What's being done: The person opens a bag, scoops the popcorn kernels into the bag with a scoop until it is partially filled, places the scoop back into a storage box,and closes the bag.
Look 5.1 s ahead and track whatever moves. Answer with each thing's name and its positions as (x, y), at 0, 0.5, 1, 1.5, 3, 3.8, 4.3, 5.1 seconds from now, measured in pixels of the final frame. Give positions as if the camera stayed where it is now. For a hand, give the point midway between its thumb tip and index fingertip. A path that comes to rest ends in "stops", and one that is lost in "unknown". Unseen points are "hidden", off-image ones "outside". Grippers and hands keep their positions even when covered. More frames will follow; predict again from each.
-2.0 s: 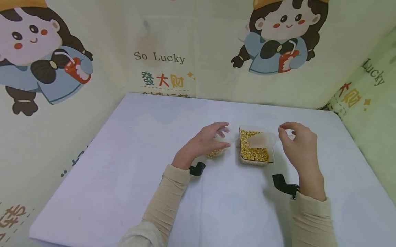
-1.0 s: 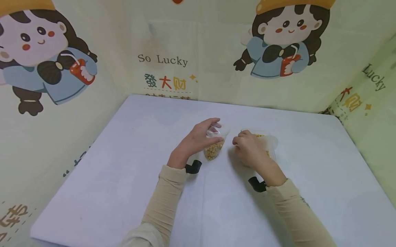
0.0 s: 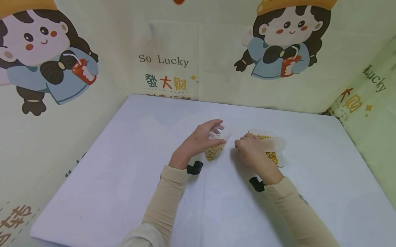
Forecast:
small clear plastic bag: (216, 146) (217, 146) (218, 146) (219, 148) (223, 148) stops
right hand: (240, 150) (239, 149) (239, 144) (241, 130) (295, 130) (296, 138) (297, 137) (306, 135)

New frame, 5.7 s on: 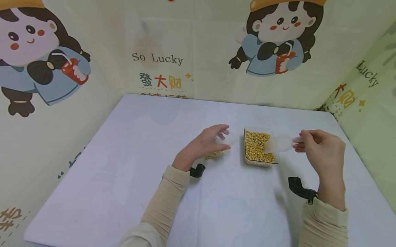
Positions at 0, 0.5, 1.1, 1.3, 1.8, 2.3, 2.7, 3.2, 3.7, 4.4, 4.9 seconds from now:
translucent plastic scoop: (280, 143) (281, 146) (273, 148) (270, 147) (267, 147) (261, 147) (261, 146) (262, 145) (263, 144) (263, 142) (261, 138)
right hand: (305, 133) (302, 134) (293, 137) (290, 138) (286, 140) (280, 140) (282, 138) (284, 137) (286, 136) (289, 136) (288, 130)

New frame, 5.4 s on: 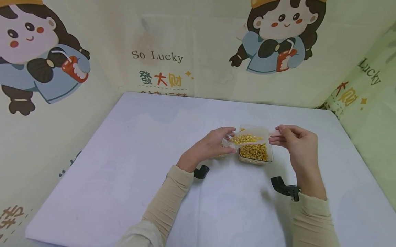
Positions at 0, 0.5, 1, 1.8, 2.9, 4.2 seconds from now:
translucent plastic scoop: (252, 137) (249, 137) (257, 136) (274, 136) (273, 139) (263, 140)
right hand: (279, 127) (276, 127) (286, 125) (302, 127) (291, 129) (285, 131)

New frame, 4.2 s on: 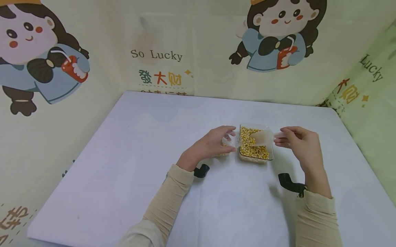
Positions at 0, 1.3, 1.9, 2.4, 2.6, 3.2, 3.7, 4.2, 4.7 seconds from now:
translucent plastic scoop: (263, 138) (259, 137) (259, 137) (259, 136) (259, 136) (260, 136) (262, 134) (260, 132) (251, 134)

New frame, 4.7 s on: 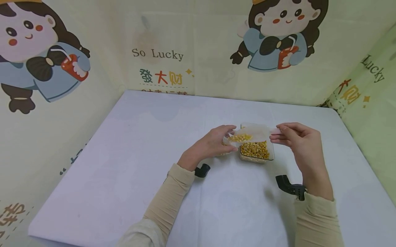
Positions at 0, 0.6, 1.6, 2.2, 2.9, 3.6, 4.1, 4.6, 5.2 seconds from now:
translucent plastic scoop: (252, 134) (253, 134) (270, 133) (272, 140) (269, 144) (265, 145) (261, 144) stops
right hand: (281, 127) (282, 126) (297, 127) (298, 132) (292, 133) (285, 135) stops

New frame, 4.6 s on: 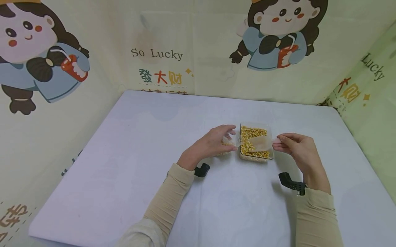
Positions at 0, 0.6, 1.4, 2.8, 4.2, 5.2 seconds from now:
translucent plastic scoop: (260, 143) (261, 142) (264, 140) (260, 133) (270, 128) (259, 145)
right hand: (280, 137) (282, 135) (287, 133) (287, 126) (300, 124) (288, 129)

